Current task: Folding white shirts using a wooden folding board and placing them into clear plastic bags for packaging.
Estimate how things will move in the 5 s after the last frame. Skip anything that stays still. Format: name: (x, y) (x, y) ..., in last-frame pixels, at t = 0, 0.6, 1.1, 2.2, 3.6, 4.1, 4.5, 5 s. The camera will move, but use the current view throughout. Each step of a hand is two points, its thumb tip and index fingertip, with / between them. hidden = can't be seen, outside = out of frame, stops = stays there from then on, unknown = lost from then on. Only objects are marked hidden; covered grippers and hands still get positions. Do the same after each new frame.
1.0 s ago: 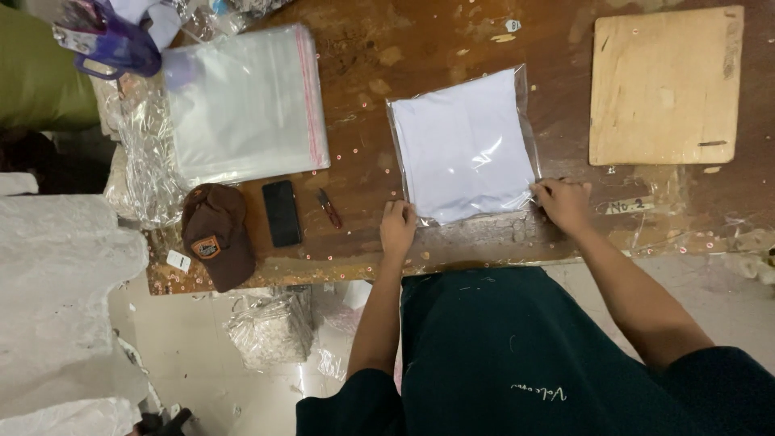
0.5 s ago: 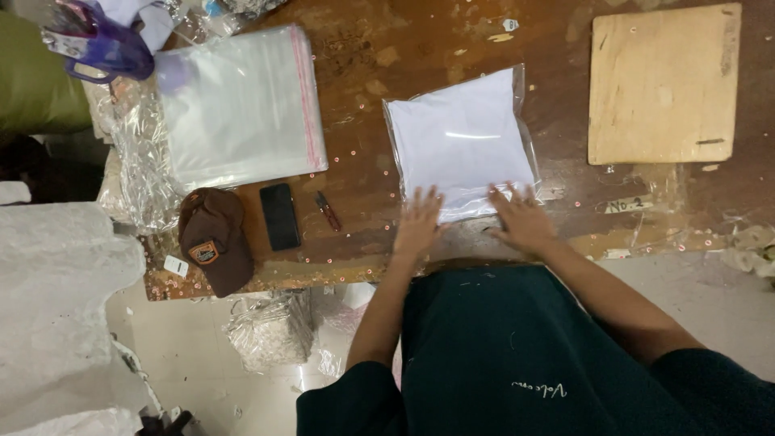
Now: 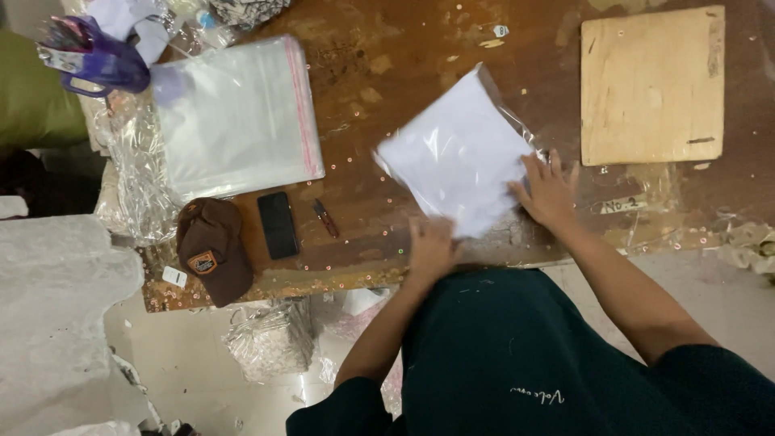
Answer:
folded white shirt in clear plastic bag: (458, 154) (471, 179) (472, 178) hidden hidden hidden hidden hidden
left hand: (466, 241)/(452, 217) (461, 203)/(453, 176) (461, 202)/(454, 177) (447, 212)/(447, 197) outside outside outside outside
right hand: (508, 185)/(522, 157) (466, 182)/(466, 157) (466, 183)/(464, 156) (505, 142)/(505, 123) outside outside outside outside

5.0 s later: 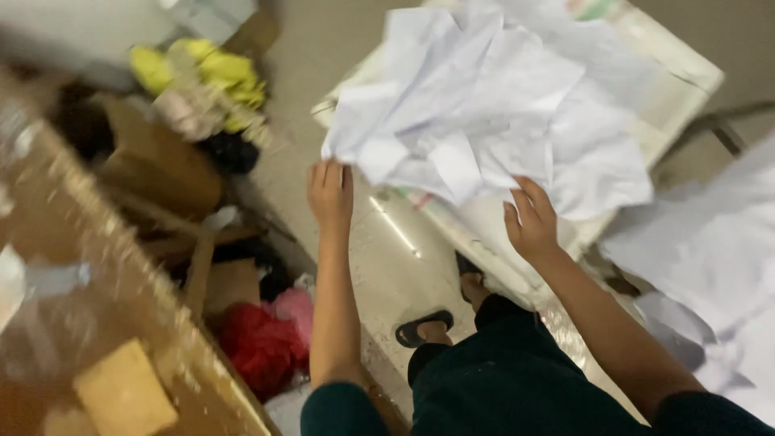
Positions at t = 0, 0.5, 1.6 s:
white short-sleeved collared shirt: (458, 107) (261, 338) outside
left hand: (344, 169)/(344, 169) outside outside
right hand: (506, 204)/(509, 187) (321, 333)/(320, 335) outside

